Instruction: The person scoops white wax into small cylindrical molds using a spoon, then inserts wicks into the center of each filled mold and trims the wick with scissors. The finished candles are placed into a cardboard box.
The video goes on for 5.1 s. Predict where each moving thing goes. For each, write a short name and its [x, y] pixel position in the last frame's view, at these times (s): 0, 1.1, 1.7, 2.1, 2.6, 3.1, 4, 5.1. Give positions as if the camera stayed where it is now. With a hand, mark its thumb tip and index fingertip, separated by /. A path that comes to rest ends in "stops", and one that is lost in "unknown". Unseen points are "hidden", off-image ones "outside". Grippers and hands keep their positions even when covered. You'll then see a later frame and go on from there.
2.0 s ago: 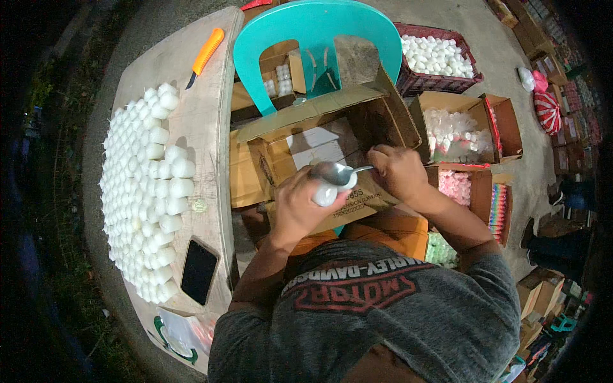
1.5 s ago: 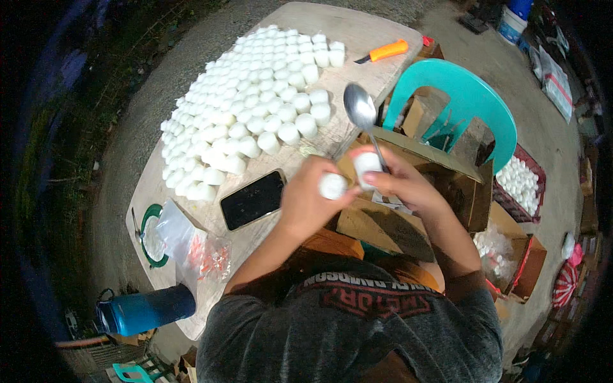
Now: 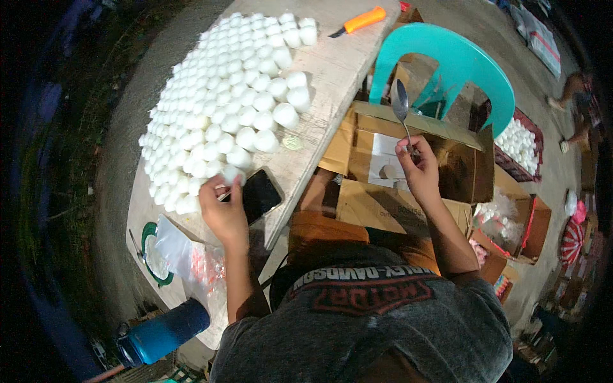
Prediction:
metal spoon: [403, 113] [438, 181] [445, 180] [421, 178] [413, 183] [454, 168] [434, 155] [424, 158]
white votive candle: [233, 177] [405, 168] [418, 186] [409, 184] [401, 184] [409, 200] [266, 184] [209, 196]
left hand: [236, 181]/[219, 181] [412, 181]/[410, 161] [415, 198]/[413, 178] [411, 196]/[410, 174] [404, 194]/[404, 176] [417, 213]/[414, 171] [270, 198]/[257, 175] [336, 191]/[335, 172]
right hand: [397, 150]/[400, 146] [449, 200]/[452, 202] [461, 186]/[461, 180] [456, 184]/[454, 180] [444, 186]/[445, 184] [433, 189]/[424, 183] [433, 172]/[438, 174] [411, 203]/[413, 202]

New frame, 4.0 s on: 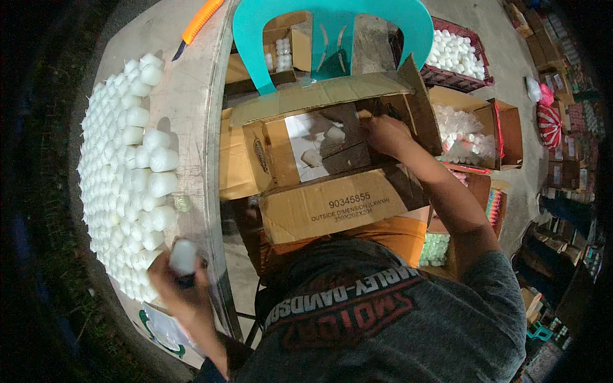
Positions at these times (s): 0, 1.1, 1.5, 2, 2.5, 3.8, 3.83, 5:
white votive candle: [183, 257] [155, 280] stops
white votive candle: [311, 158] [311, 158] [311, 158] [311, 158] [334, 202] [356, 232] [355, 231] outside
white string wick: hidden hidden hidden hidden [343, 159] [337, 174] [336, 174] [349, 208]
open printed cardboard box: [326, 148] [326, 148] [326, 148] [326, 159] [340, 176] stops
left hand: [195, 265]/[170, 254] [247, 230]/[236, 212] [326, 153]/[326, 142] [311, 138]/[310, 132] [330, 167]/[333, 167] [330, 176]/[332, 179] [330, 176]/[332, 179] [290, 202]/[313, 166]
right hand: [363, 135]/[371, 134] [358, 170]/[360, 168] [341, 145]/[341, 142] [343, 141]/[344, 139] [358, 169]/[354, 167] [347, 174]/[341, 172] [348, 170]/[342, 169] [359, 214]/[361, 205]

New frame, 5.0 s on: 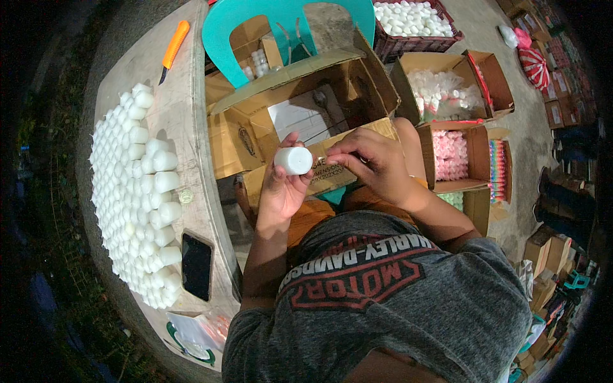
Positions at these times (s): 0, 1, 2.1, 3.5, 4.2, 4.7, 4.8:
white votive candle: [293, 161] [318, 185] [359, 272] [353, 256] [343, 265] [330, 262] [328, 264]
white string wick: [323, 159] [340, 180] [379, 222] [370, 218] [359, 218] [350, 224] [349, 223]
left hand: [271, 167]/[288, 136] [304, 180]/[300, 151] [354, 233]/[355, 213] [360, 220]/[355, 213] [354, 221]/[354, 215] [345, 228]/[346, 225] [339, 229]/[341, 225]
right hand: [334, 163]/[334, 154] [353, 190]/[357, 178] [385, 231]/[384, 211] [381, 224]/[384, 215] [378, 239]/[373, 226] [362, 240]/[360, 230] [361, 237]/[361, 228]

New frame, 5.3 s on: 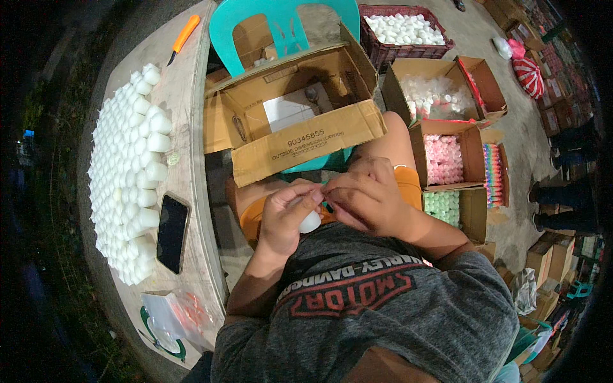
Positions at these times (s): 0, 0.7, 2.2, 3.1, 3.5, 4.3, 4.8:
white votive candle: [307, 219] [297, 206] [293, 225] [298, 215] [293, 210] [292, 211] [295, 222]
white string wick: [322, 191] [320, 193] [310, 208] [311, 194] [318, 195] [324, 189] [326, 206]
left hand: [314, 195]/[321, 189] [322, 197]/[316, 195] [314, 218]/[313, 215] [310, 198]/[314, 194] [318, 196]/[314, 194] [312, 196]/[313, 196] [318, 206]/[314, 202]
right hand: [336, 207]/[337, 198] [333, 195]/[330, 190] [336, 228]/[338, 223] [329, 204]/[325, 191] [331, 203]/[337, 193] [341, 188]/[344, 174] [339, 215]/[349, 205]

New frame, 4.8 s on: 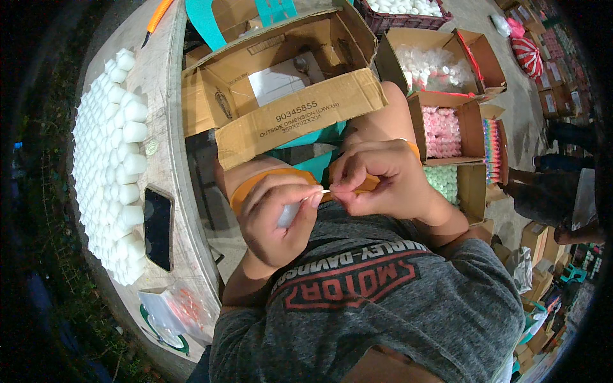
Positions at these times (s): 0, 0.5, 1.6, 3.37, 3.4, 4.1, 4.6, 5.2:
white votive candle: [288, 213] [273, 201] [283, 160] [285, 162] [285, 162] [285, 162] [286, 165] [279, 164]
white string wick: [324, 191] [335, 172] [309, 171] [311, 166] [311, 167] [313, 168] [308, 170] [304, 166]
left hand: [314, 192]/[309, 188] [305, 185]/[303, 180] [262, 158]/[276, 135] [284, 167]/[271, 134] [286, 168]/[271, 134] [286, 167]/[267, 132] [286, 171]/[267, 132] [277, 169]/[262, 132]
right hand: [339, 202]/[351, 190] [363, 176]/[361, 153] [327, 178]/[334, 167] [326, 178]/[330, 166] [326, 177]/[331, 165] [322, 180]/[322, 164] [315, 176]/[321, 164] [320, 178]/[319, 164]

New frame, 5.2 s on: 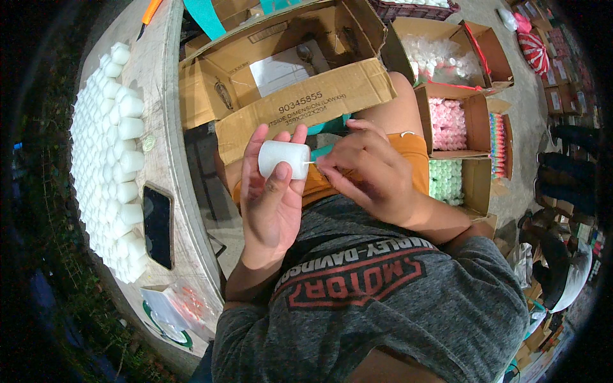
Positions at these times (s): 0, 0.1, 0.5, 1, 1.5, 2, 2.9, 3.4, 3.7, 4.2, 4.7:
white votive candle: [284, 160] [285, 160] [287, 161] [287, 162] [289, 163] [297, 178] [298, 170] [304, 173] [296, 168] [307, 192] [288, 159]
white string wick: [310, 163] [311, 164] [313, 166] [323, 165] [324, 169] [326, 168] [313, 167] [316, 167] [318, 167] [330, 169] [315, 149]
left hand: [281, 167]/[265, 126] [283, 167]/[267, 126] [286, 170]/[270, 126] [290, 169]/[264, 126] [295, 174]/[265, 126] [324, 185]/[254, 135] [297, 171]/[276, 131] [301, 169]/[284, 130] [292, 172]/[271, 130] [328, 204]/[316, 146] [284, 180]/[284, 135]
right hand: [328, 175]/[327, 162] [328, 176]/[329, 164] [327, 178]/[329, 164] [331, 176]/[341, 149] [329, 177]/[350, 151] [324, 177]/[322, 150] [322, 182]/[327, 170] [319, 178]/[329, 162] [328, 179]/[335, 159] [335, 158]/[333, 153] [317, 144]/[313, 137]

